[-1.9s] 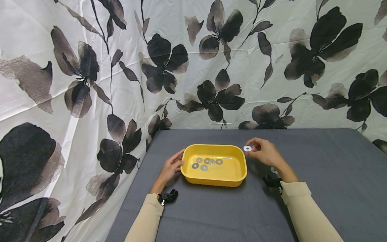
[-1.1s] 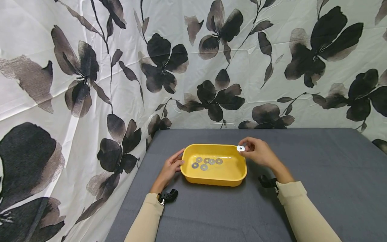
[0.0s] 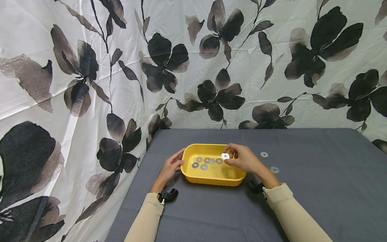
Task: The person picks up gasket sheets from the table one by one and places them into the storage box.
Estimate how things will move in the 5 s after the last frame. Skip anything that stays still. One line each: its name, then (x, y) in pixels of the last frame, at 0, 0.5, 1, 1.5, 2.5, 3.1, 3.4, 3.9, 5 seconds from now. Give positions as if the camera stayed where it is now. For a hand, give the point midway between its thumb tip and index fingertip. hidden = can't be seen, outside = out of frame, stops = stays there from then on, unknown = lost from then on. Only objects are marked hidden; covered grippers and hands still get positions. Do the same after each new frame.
silver metal washer gasket: (225, 156) (218, 160) (212, 163) (211, 164) (212, 169) stops
right hand: (229, 158) (223, 163) (217, 165) (215, 166) (216, 165) (234, 151) (252, 147) (268, 150) (271, 158)

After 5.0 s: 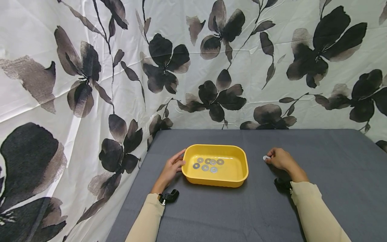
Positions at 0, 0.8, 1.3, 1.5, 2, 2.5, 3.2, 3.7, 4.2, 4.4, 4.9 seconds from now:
silver metal washer gasket: (267, 158) (265, 157) (262, 154) (260, 153) (254, 149) (251, 147) (241, 150) (235, 153) (230, 156) (229, 158) (225, 162)
right hand: (273, 159) (269, 158) (265, 156) (263, 155) (258, 151) (254, 149) (244, 151) (238, 155) (234, 158) (232, 160) (228, 163)

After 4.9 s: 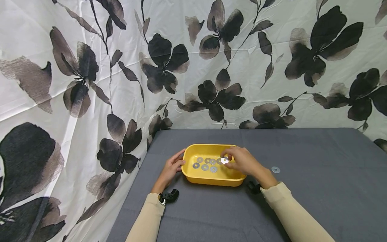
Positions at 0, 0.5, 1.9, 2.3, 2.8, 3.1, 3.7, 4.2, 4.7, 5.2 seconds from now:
silver metal washer gasket: (224, 161) (221, 163) (220, 168) stops
silver metal washer gasket: (276, 170) (276, 170) (276, 170) (276, 170) (276, 170) (276, 170) (276, 169) (274, 166) (271, 162) (270, 159)
right hand: (228, 162) (225, 164) (223, 166) (226, 157) (269, 161) (280, 170) (280, 170) (277, 168) (275, 164) (274, 161)

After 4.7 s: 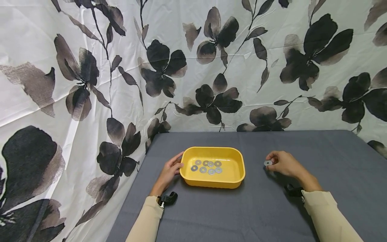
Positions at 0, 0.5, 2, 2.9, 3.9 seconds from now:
silver metal washer gasket: (268, 163) (267, 161) (244, 151) (218, 155) (201, 167)
right hand: (271, 165) (271, 163) (248, 153) (222, 156) (205, 168)

